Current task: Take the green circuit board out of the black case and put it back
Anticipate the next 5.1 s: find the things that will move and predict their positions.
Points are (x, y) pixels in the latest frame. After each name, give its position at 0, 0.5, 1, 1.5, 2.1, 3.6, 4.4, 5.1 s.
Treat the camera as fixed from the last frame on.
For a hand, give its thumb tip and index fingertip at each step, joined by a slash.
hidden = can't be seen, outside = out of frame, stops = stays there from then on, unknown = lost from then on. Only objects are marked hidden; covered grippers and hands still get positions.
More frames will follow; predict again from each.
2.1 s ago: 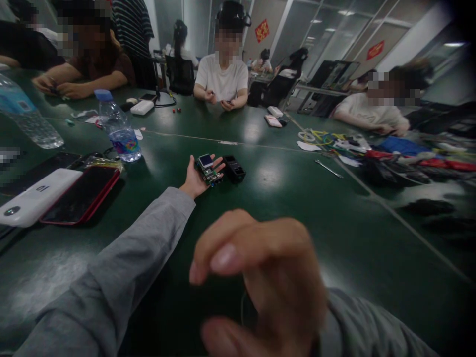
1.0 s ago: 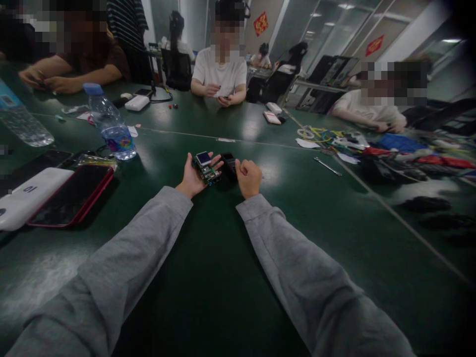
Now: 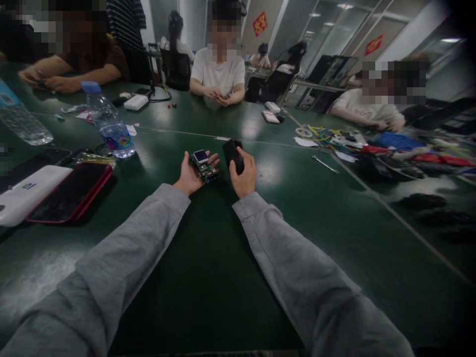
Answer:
black plastic case: (234, 157) (215, 161) (213, 163) (213, 162) (213, 161) (207, 167) (206, 165) (227, 152)
right hand: (232, 162)/(235, 148) (217, 168)/(218, 152) (214, 171)/(214, 154) (214, 170)/(216, 152) (215, 168)/(217, 152) (207, 176)/(207, 155) (206, 177)/(211, 155) (224, 164)/(234, 145)

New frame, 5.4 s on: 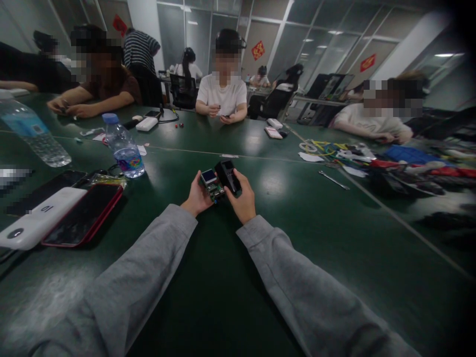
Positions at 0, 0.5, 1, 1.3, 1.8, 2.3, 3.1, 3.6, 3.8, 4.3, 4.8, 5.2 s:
black plastic case: (228, 178) (228, 180) (227, 181) (227, 181) (227, 181) (237, 175) (213, 186) (211, 187) (222, 178) (232, 175) (225, 180) (224, 182)
right hand: (228, 187)/(233, 169) (226, 186)/(232, 173) (226, 187)/(230, 174) (226, 187)/(230, 174) (227, 186)/(231, 174) (239, 181)/(244, 169) (213, 195)/(214, 177) (212, 201)/(214, 176) (220, 193)/(229, 169) (228, 187)/(237, 169) (224, 195)/(226, 174) (225, 197)/(225, 174)

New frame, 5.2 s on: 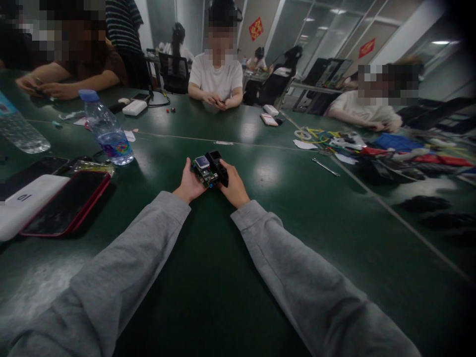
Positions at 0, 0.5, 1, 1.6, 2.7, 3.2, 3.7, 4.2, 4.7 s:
black plastic case: (218, 169) (234, 157) (214, 164) (213, 164) (206, 172) (205, 169) (236, 154) (217, 166) (217, 167)
right hand: (219, 183)/(219, 160) (227, 170)/(240, 152) (214, 179)/(221, 158) (214, 180)/(219, 159) (204, 186)/(213, 161) (208, 183)/(214, 159) (233, 167)/(246, 148) (218, 178)/(217, 158) (218, 180)/(217, 158)

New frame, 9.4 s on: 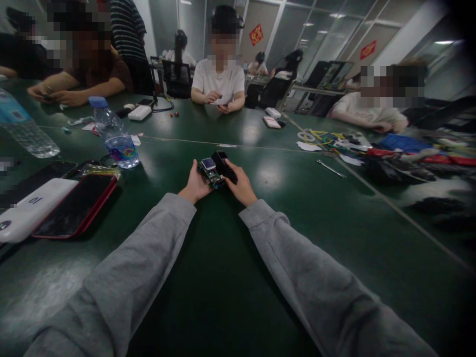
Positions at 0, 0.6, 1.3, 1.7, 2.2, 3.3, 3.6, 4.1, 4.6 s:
black plastic case: (225, 168) (238, 160) (222, 164) (220, 164) (219, 165) (214, 168) (209, 174) stops
right hand: (225, 178)/(225, 160) (235, 168)/(242, 154) (225, 176)/(228, 157) (224, 176)/(227, 158) (222, 177)/(224, 158) (215, 181)/(217, 163) (209, 187)/(209, 167) (208, 188)/(213, 164) (210, 187)/(214, 166)

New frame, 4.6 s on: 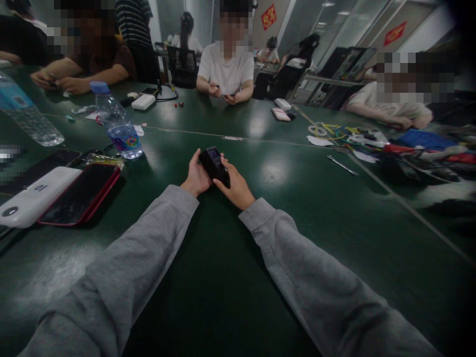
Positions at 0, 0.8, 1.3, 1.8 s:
black plastic case: (214, 167) (214, 166) (233, 152) (232, 154)
right hand: (213, 180)/(219, 158) (214, 181)/(218, 159) (231, 168)/(244, 145) (231, 166)/(240, 146)

